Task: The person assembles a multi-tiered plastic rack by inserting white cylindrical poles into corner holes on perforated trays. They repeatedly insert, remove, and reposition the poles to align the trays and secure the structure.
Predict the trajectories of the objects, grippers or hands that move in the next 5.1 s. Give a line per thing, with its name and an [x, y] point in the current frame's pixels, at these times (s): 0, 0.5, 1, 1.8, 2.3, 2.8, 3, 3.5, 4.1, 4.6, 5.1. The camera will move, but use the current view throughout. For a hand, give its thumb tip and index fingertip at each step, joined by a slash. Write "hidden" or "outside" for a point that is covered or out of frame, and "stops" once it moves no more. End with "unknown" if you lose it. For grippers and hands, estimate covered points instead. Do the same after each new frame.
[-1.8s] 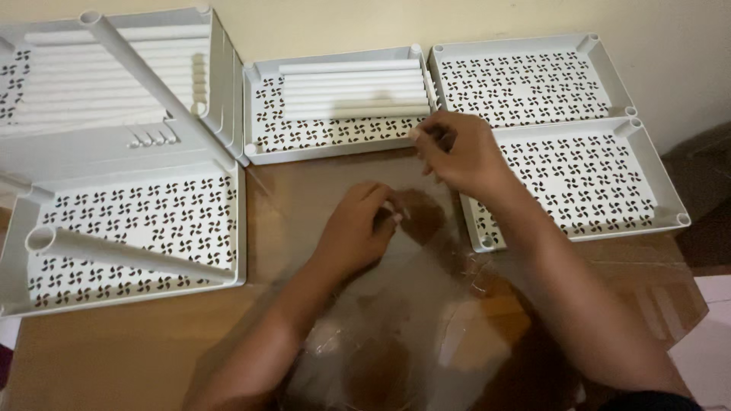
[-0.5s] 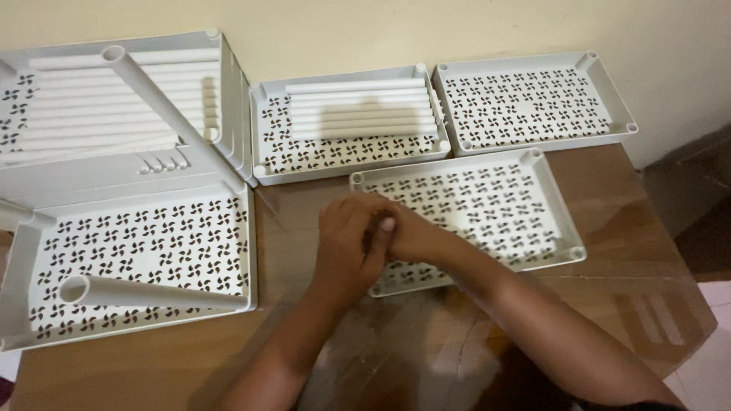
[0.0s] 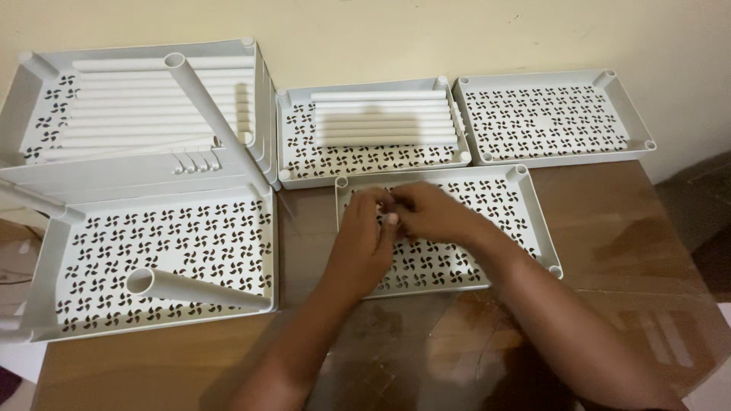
white perforated plastic tray: [443, 232] [424, 233] [396, 234] [392, 226] [395, 229] [388, 224] [389, 227] [393, 238] [383, 246] stops
white plastic pole: [378, 96] [378, 96] [378, 96] [371, 86] [486, 59] [541, 72] [540, 69] [530, 105] stops
left hand: [394, 215]/[389, 201] [394, 241]/[374, 217] [371, 230]/[333, 188] [393, 238]/[373, 200] [397, 245]/[379, 204] [441, 256]/[441, 217] [437, 263]/[438, 220] [453, 247]/[451, 184] [460, 202]/[461, 168] [454, 212]/[463, 166] [455, 212]/[463, 166]
right hand: [386, 212]/[384, 213] [405, 172]/[408, 178] [399, 119]/[401, 105] [414, 92]/[402, 83] [471, 106]/[479, 79] [504, 94]/[500, 100] [502, 94]/[500, 106] [487, 115]/[487, 145] [481, 117]/[482, 145] [499, 100]/[496, 145] [492, 110]/[498, 142]

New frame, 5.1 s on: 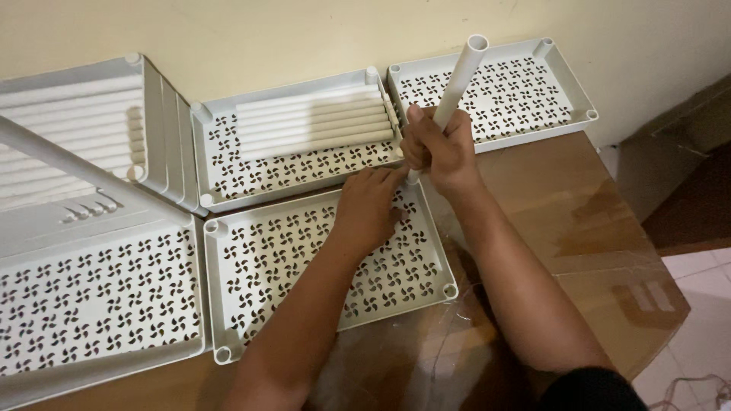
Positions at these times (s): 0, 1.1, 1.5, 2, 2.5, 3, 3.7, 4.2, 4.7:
white plastic pole: [318, 145] [318, 145] [318, 145] [318, 145] [318, 145] [318, 145] [319, 144] [321, 147] [323, 167]
left hand: [404, 216]/[406, 167] [403, 217]/[407, 169] [402, 218]/[405, 168] [400, 218]/[406, 169] [403, 218]/[406, 170] [402, 217]/[406, 168] [340, 156]/[333, 141] [330, 160]/[325, 142] [330, 168]/[326, 162]
right hand: [417, 109]/[430, 142] [418, 95]/[425, 141] [413, 112]/[440, 142] [422, 106]/[418, 143] [418, 102]/[420, 148] [412, 113]/[424, 150] stops

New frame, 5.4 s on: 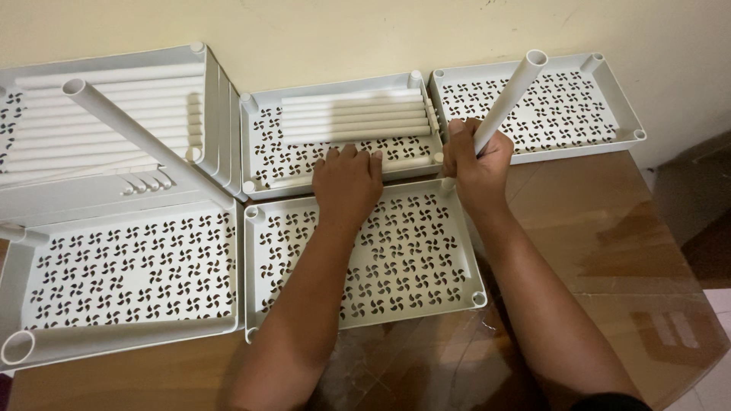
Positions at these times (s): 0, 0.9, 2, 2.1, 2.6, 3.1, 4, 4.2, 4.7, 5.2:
white plastic pole: [491, 123] [487, 117] [500, 136] stops
white plastic pole: [354, 172] [379, 138] [544, 249] [546, 242] [598, 225] [575, 248] [553, 252] [559, 260] [551, 262] [548, 253]
left hand: [377, 153]/[365, 168] [387, 143]/[382, 131] [495, 272]/[489, 249] [491, 276]/[487, 256] [472, 325]/[478, 291] [461, 302]/[472, 278] [469, 303]/[472, 279] [465, 301]/[471, 279] [466, 307]/[473, 277] [473, 305]/[472, 279]
right hand: [455, 124]/[462, 156] [464, 126]/[460, 149] [533, 254]/[495, 235] [556, 247]/[511, 237] [582, 220]/[545, 229] [548, 238]/[530, 254] [518, 253]/[523, 272] [551, 254]/[514, 259] [517, 233]/[506, 276] [511, 241]/[518, 271]

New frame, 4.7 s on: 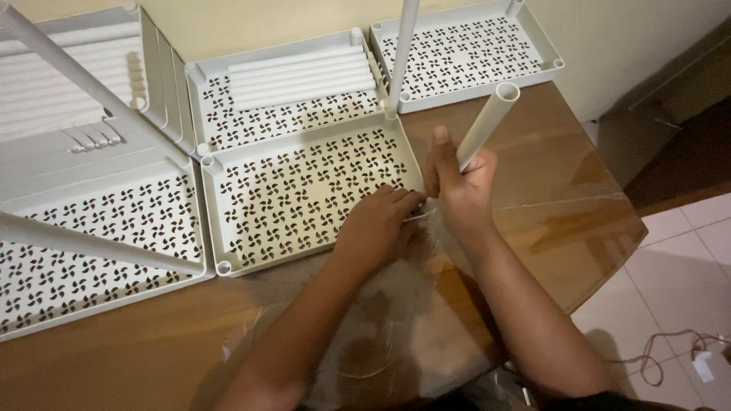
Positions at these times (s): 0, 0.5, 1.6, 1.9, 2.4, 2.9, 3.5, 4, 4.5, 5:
white plastic pole: [468, 148] [470, 144] [474, 151] [473, 150] [473, 152] [468, 151] [462, 151] [416, 163] stops
left hand: [418, 228]/[420, 200] [423, 224]/[420, 201] [416, 227]/[422, 202] [417, 226]/[421, 201] [416, 224]/[418, 208] [418, 226]/[417, 204] [425, 241]/[423, 196] [353, 189]/[357, 176] [314, 199]/[302, 170] [332, 237]/[320, 169]
right hand: [442, 135]/[441, 181] [441, 149]/[453, 179] [445, 148]/[439, 183] [446, 148]/[440, 183] [443, 150]/[434, 182] [432, 155]/[427, 180] [461, 171]/[488, 159] [337, 173]/[350, 175] [302, 108]/[300, 98] [309, 105]/[303, 102]

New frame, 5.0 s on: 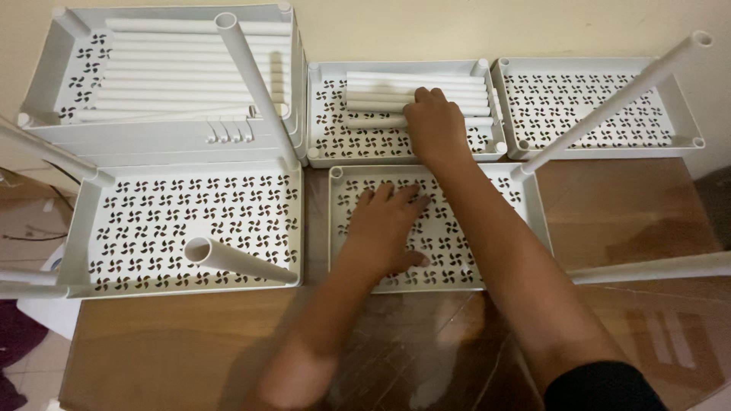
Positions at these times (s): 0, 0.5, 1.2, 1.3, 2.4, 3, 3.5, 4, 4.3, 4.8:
white perforated plastic tray: [437, 228] [486, 236] [481, 236] [482, 236] [485, 237] [486, 240] [485, 239] stops
white plastic pole: [418, 122] [389, 72] [429, 95] [428, 95] [400, 105] [401, 114] [401, 113] [398, 115] [394, 113] [389, 113]
left hand: [424, 268]/[425, 196] [462, 257]/[468, 211] [390, 187]/[378, 161] [388, 187]/[378, 161] [382, 185]/[379, 165] stops
right hand: [419, 126]/[414, 122] [389, 88]/[387, 80] [412, 88]/[411, 121] [409, 89]/[411, 120] [378, 98]/[379, 110] [383, 59]/[392, 117] [376, 77]/[409, 115] [375, 84]/[407, 117] [366, 78]/[395, 113] [399, 101]/[399, 93]

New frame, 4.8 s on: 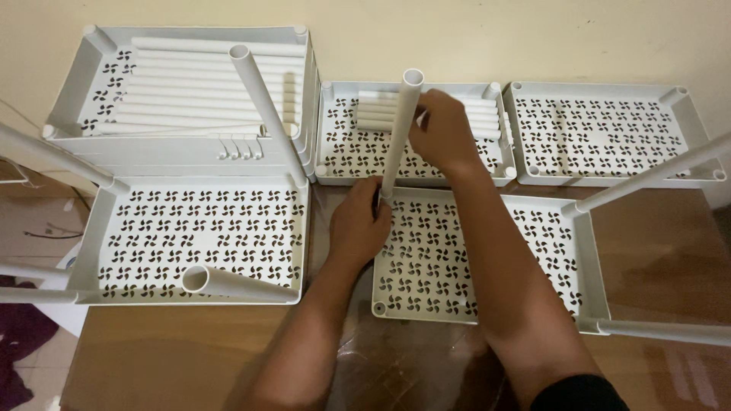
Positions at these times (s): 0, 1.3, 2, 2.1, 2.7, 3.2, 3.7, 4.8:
white perforated plastic tray: [487, 258] [484, 257] [488, 289] [491, 293] [482, 291] [482, 286] [486, 293] [487, 290]
white plastic pole: [428, 129] [503, 67] [465, 237] [455, 248] [417, 274] [396, 274] [393, 267] [392, 291]
left hand: [384, 202]/[383, 180] [387, 203]/[380, 180] [371, 264]/[390, 246] [377, 307]/[389, 280] [386, 324]/[394, 290] [386, 319]/[379, 294] [384, 320]/[397, 293] [392, 329]/[409, 285]
right hand: [406, 121]/[406, 113] [514, 47]/[519, 36] [443, 227]/[434, 278] [434, 231]/[424, 274] [392, 273]/[394, 307] [363, 271]/[379, 306] [354, 276]/[362, 291] [360, 260]/[380, 300]

